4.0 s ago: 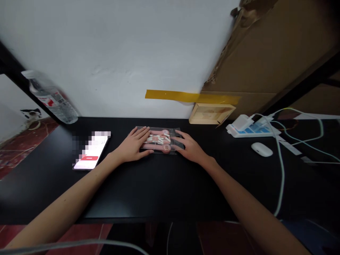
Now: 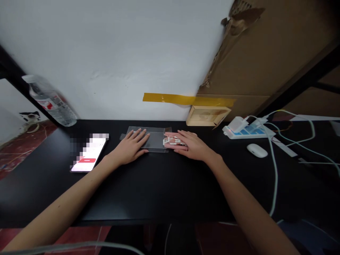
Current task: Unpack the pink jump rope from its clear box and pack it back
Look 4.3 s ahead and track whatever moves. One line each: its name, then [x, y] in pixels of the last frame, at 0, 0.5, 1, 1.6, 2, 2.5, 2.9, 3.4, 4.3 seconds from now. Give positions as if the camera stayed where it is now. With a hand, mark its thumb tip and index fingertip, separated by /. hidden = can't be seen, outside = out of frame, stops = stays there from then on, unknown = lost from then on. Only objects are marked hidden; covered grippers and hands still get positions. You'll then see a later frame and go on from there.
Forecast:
pink jump rope: [181, 142] [184, 144] [181, 145] [158, 146] [155, 146] [156, 146] [158, 145] stops
clear plastic box: [148, 140] [140, 130] [155, 125] stops
left hand: [148, 151]/[149, 135] [142, 139]/[145, 130] [153, 130]/[157, 124] [152, 151]/[153, 137] [149, 151]/[150, 138] [154, 157]/[155, 140] [154, 156]/[154, 137] [154, 157]/[154, 137] [157, 157]/[156, 137]
right hand: [176, 150]/[173, 134] [181, 152]/[176, 138] [177, 154]/[171, 141] [156, 154]/[153, 142] [156, 158]/[157, 138] [157, 158]/[157, 138] [164, 158]/[164, 133] [163, 157]/[162, 134] [163, 155]/[160, 137]

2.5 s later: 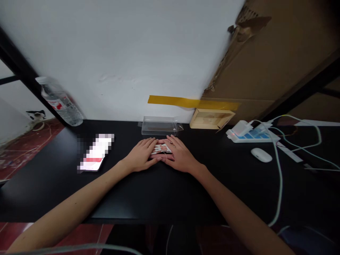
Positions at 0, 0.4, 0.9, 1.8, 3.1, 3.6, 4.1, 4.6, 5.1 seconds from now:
pink jump rope: [161, 148] [163, 147] [163, 148] [164, 148] [155, 144] [162, 144] [163, 148] [162, 146] [162, 145]
left hand: [159, 158]/[159, 142] [158, 158]/[158, 139] [158, 158]/[158, 139] [161, 158]/[160, 139] [162, 148]/[166, 146] [165, 144]/[173, 147] [168, 149]/[174, 152] [167, 149]/[174, 150] [164, 145]/[174, 148]
right hand: [161, 159]/[162, 140] [168, 159]/[168, 135] [167, 159]/[166, 135] [167, 157]/[165, 139] [155, 124]/[144, 131] [160, 129]/[151, 129] [166, 122]/[150, 125] [160, 129]/[150, 127] [170, 116]/[151, 124]

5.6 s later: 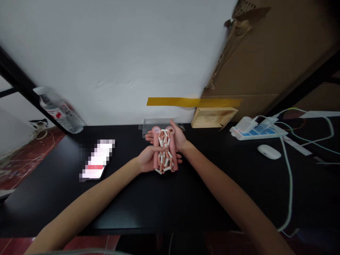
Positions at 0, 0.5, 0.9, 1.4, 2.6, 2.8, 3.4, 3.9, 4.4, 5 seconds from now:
pink jump rope: [165, 149] [165, 149] [165, 151] [165, 151] [166, 151] [166, 152] [164, 150] [161, 143] [164, 143] [166, 149]
left hand: [166, 148]/[177, 152] [167, 148]/[178, 152] [167, 150]/[179, 152] [166, 151]/[179, 152] [165, 149]/[180, 149] [166, 148]/[180, 149] [159, 145]/[177, 150] [165, 146]/[170, 144] [165, 151]/[160, 139] [168, 160]/[165, 142]
right hand: [168, 119]/[149, 129] [169, 120]/[149, 129] [170, 120]/[150, 128] [169, 121]/[150, 129] [169, 121]/[150, 129] [168, 121]/[150, 130] [168, 121]/[151, 129] [175, 116]/[161, 124] [174, 148]/[172, 130] [171, 153]/[170, 141]

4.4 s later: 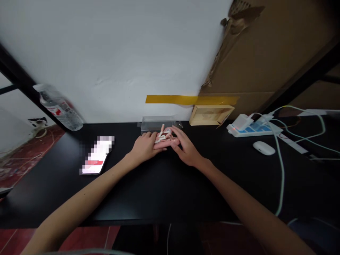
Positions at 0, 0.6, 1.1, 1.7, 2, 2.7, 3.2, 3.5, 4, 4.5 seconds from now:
pink jump rope: [162, 140] [164, 146] [163, 148] [162, 148] [167, 149] [171, 149] [182, 144] [190, 139] stops
clear plastic box: [159, 125] [159, 125] [159, 125] [159, 125] [159, 125] [154, 130] [148, 131] [148, 134] [149, 139] [149, 139]
left hand: [163, 148]/[158, 137] [166, 157]/[163, 139] [163, 158]/[162, 140] [155, 156]/[158, 141] [160, 156]/[162, 140] [150, 138]/[150, 132] [154, 136]/[150, 124] [151, 143]/[148, 128] [151, 147]/[149, 131] [151, 148]/[149, 132]
right hand: [171, 144]/[169, 127] [169, 149]/[168, 138] [164, 151]/[163, 137] [165, 158]/[162, 141] [167, 162]/[161, 143] [165, 158]/[161, 146] [175, 151]/[171, 139] [181, 144]/[178, 132] [181, 147]/[181, 131] [179, 146]/[178, 132]

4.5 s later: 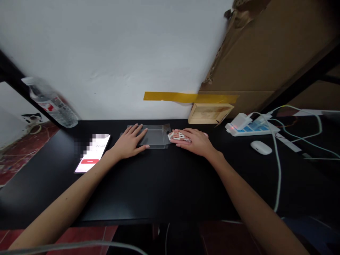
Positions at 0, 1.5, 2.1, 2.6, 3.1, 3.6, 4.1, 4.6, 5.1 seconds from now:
pink jump rope: [188, 137] [183, 142] [181, 140] [179, 140] [179, 140] [174, 142] [172, 141] [167, 140] [162, 139]
right hand: [177, 144]/[176, 130] [177, 150]/[175, 132] [177, 147]/[178, 129] [177, 145]/[174, 131] [179, 150]/[175, 132] [174, 151]/[171, 132] [177, 147]/[176, 127] [177, 141]/[174, 128] [179, 145]/[176, 129]

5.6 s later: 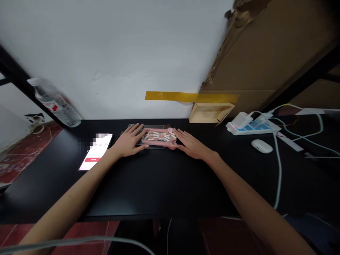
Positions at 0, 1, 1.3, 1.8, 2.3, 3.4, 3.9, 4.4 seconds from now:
clear plastic box: [147, 137] [148, 138] [148, 138] [148, 138] [152, 139] [154, 141] [156, 138] [157, 139]
left hand: [147, 146]/[149, 129] [149, 147]/[150, 131] [148, 147]/[150, 130] [149, 147]/[150, 130] [153, 149]/[153, 132] [156, 151]/[157, 135] [161, 149]/[159, 133] [161, 149]/[159, 133]
right hand: [175, 146]/[171, 129] [173, 147]/[168, 131] [171, 148]/[167, 130] [167, 146]/[164, 129] [172, 147]/[169, 129] [175, 143]/[172, 132] [177, 139]/[174, 131] [178, 140]/[172, 132]

